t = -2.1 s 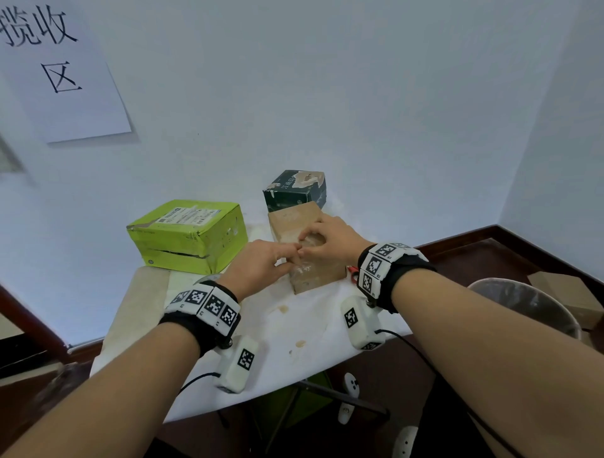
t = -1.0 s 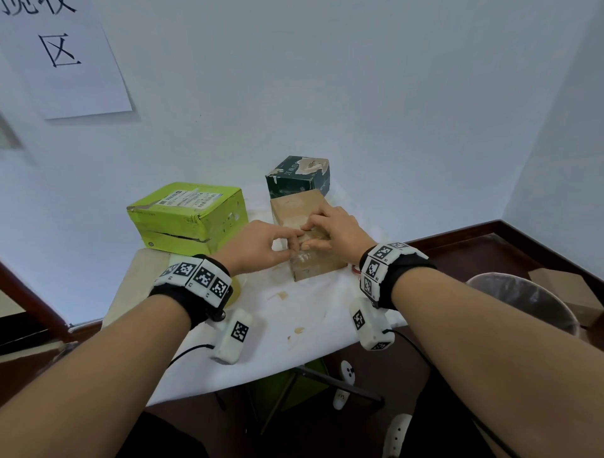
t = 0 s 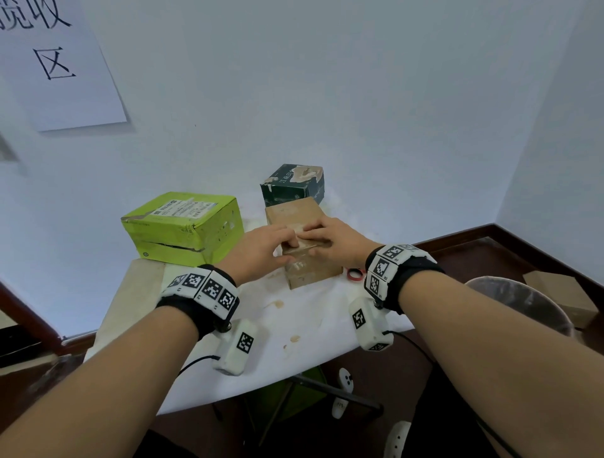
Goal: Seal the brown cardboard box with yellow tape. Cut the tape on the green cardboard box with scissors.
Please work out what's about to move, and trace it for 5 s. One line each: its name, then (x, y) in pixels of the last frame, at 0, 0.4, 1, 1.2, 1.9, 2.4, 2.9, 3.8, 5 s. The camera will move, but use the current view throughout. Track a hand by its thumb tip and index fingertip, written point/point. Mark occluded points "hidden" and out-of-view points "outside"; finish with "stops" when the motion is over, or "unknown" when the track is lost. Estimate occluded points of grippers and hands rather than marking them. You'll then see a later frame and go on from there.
brown cardboard box: (303, 241) (304, 240) (269, 167) (251, 160) (210, 172) (199, 208) (193, 220) stops
lime green cardboard box: (184, 228) (184, 228) (184, 228) (182, 226) (181, 229) (90, 207) (93, 145) (305, 192) (288, 239)
left hand: (293, 257)/(291, 248) (285, 231)/(274, 223) (198, 195)/(191, 185) (140, 209)/(123, 202) (132, 219)/(135, 226) (32, 210)/(33, 206) (36, 147)/(28, 136) (268, 220)/(257, 181) (272, 233)/(274, 226)
right hand: (309, 255)/(300, 235) (323, 222)/(334, 225) (287, 159)/(303, 174) (265, 153)/(271, 168) (235, 158)/(232, 178) (208, 204)/(213, 217) (228, 203)/(231, 206) (335, 191)/(341, 195) (303, 211)/(325, 188)

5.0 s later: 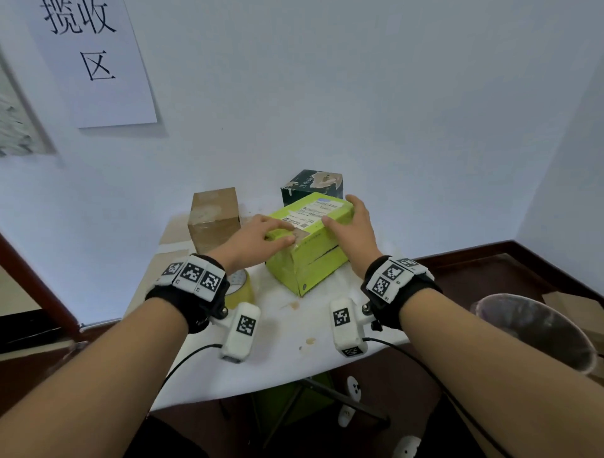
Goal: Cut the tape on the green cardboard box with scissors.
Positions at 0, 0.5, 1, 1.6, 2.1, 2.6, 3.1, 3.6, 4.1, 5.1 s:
lime green cardboard box: (309, 243) (302, 238) (304, 244) (302, 243) (301, 244) (296, 242) (294, 244) stops
red-handled scissors: hidden hidden hidden hidden (364, 273) (370, 245) (362, 207) (346, 210) (340, 209) (335, 218)
left hand: (293, 236)/(295, 229) (285, 245)/(291, 229) (311, 255)/(320, 245) (311, 254)/(319, 247) (310, 253)/(317, 245) (316, 246)/(318, 230) (315, 246)/(293, 218) stops
right hand: (325, 216)/(346, 195) (319, 222)/(336, 211) (327, 227)/(332, 219) (331, 227)/(332, 220) (365, 282)/(380, 275) (382, 236)/(378, 225) (373, 188)/(366, 182) (348, 191)/(338, 184) (336, 192)/(328, 186) (331, 200)/(326, 206)

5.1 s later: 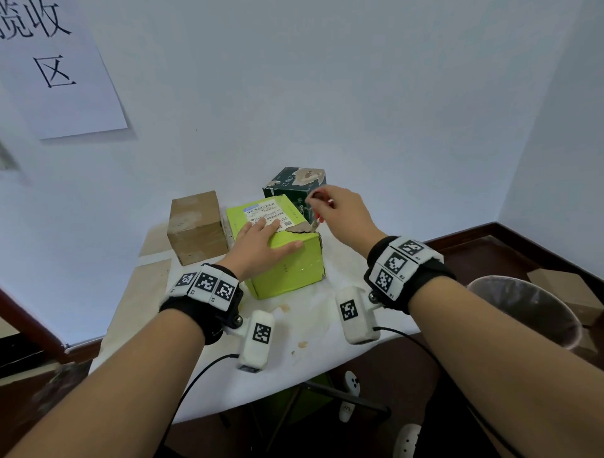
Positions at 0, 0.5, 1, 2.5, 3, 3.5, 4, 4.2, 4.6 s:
red-handled scissors: (318, 215) (323, 227) (330, 234) hidden (345, 262) stops
right hand: (312, 197)/(308, 203) (332, 213)/(326, 216) (338, 220)/(330, 219) (312, 228)/(314, 232) (315, 222)/(317, 232) (330, 214)/(317, 229) (310, 229)/(317, 232) stops

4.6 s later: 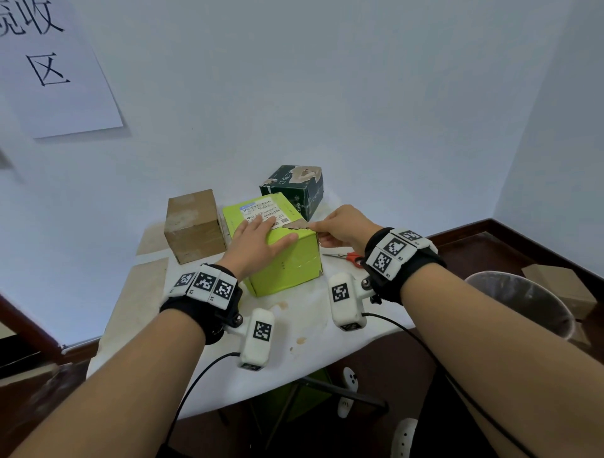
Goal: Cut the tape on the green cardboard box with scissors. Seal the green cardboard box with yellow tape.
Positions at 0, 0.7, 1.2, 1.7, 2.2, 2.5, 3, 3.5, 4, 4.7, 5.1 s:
yellow tape roll: hidden hidden hidden hidden hidden hidden (219, 285) (201, 283) (235, 189) (269, 182) (297, 199)
left hand: (294, 235)/(273, 216) (294, 235)/(273, 216) (293, 235)/(274, 216) (295, 237)/(274, 218) (295, 236)/(273, 216) (293, 236)/(272, 217) (256, 209)/(247, 205) (207, 278)/(182, 279) (227, 197)/(234, 199) (269, 167)/(274, 175) (285, 165)/(288, 157)
right hand: (303, 226)/(313, 232) (307, 225)/(316, 234) (320, 226)/(316, 231) (320, 220)/(314, 223) (320, 225)/(316, 233) (305, 219)/(305, 224) (309, 195)/(313, 221) (300, 183)/(291, 191) (238, 147)/(232, 157) (270, 153)/(272, 154) (286, 158)/(282, 163)

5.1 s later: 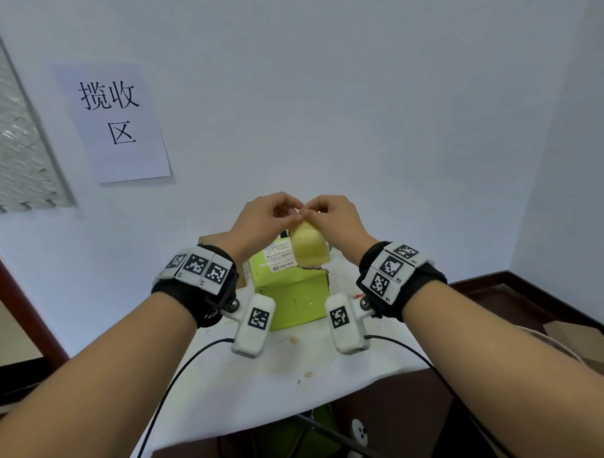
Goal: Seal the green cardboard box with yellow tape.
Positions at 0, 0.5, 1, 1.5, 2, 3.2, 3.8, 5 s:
yellow tape roll: (310, 243) (317, 238) (323, 247) (331, 266) (337, 290) (327, 301) stops
left hand: (301, 215)/(303, 208) (300, 212)/(303, 210) (311, 220)/(309, 219) (315, 230)/(311, 230) (316, 238)/(312, 238) (304, 248)/(300, 249) (305, 248)/(301, 248) (304, 258)/(300, 259)
right hand: (302, 210)/(299, 213) (302, 218)/(314, 222) (310, 234)/(300, 236) (314, 246)/(309, 256) (310, 266)/(314, 282) (316, 273)/(311, 291) stops

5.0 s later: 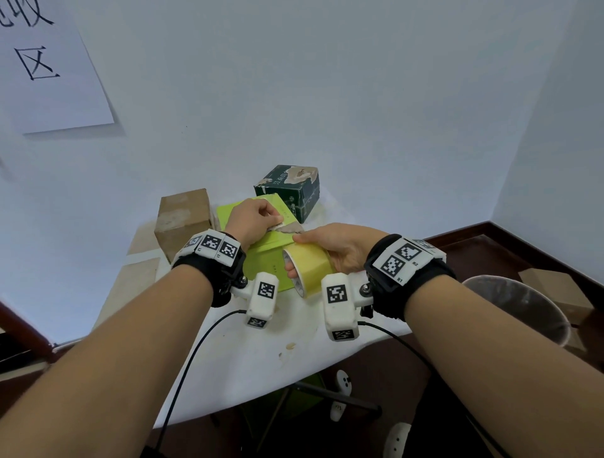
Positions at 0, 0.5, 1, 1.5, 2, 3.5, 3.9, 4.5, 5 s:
lime green cardboard box: (264, 243) (264, 243) (263, 245) (265, 247) (267, 248) (265, 247) (262, 246) (266, 245) (280, 234)
yellow tape roll: (308, 268) (309, 267) (312, 270) (317, 275) (317, 293) (314, 291) (303, 288) stops
red-handled scissors: hidden hidden hidden hidden hidden hidden (344, 261) (349, 257) (330, 191)
left hand: (283, 218)/(278, 220) (262, 213)/(274, 211) (277, 230)/(294, 225) (273, 233)/(296, 223) (274, 236)/(297, 224) (297, 246)/(295, 220) (294, 246)/(294, 220) (295, 250)/(299, 223) (297, 251)/(310, 227)
right hand: (293, 239)/(288, 260) (292, 238)/(286, 259) (296, 238)/(289, 258) (298, 238)/(293, 261) (303, 255)/(294, 278) (304, 239)/(312, 270) (345, 257)/(346, 257) (357, 260)/(355, 257) (329, 202)/(327, 195)

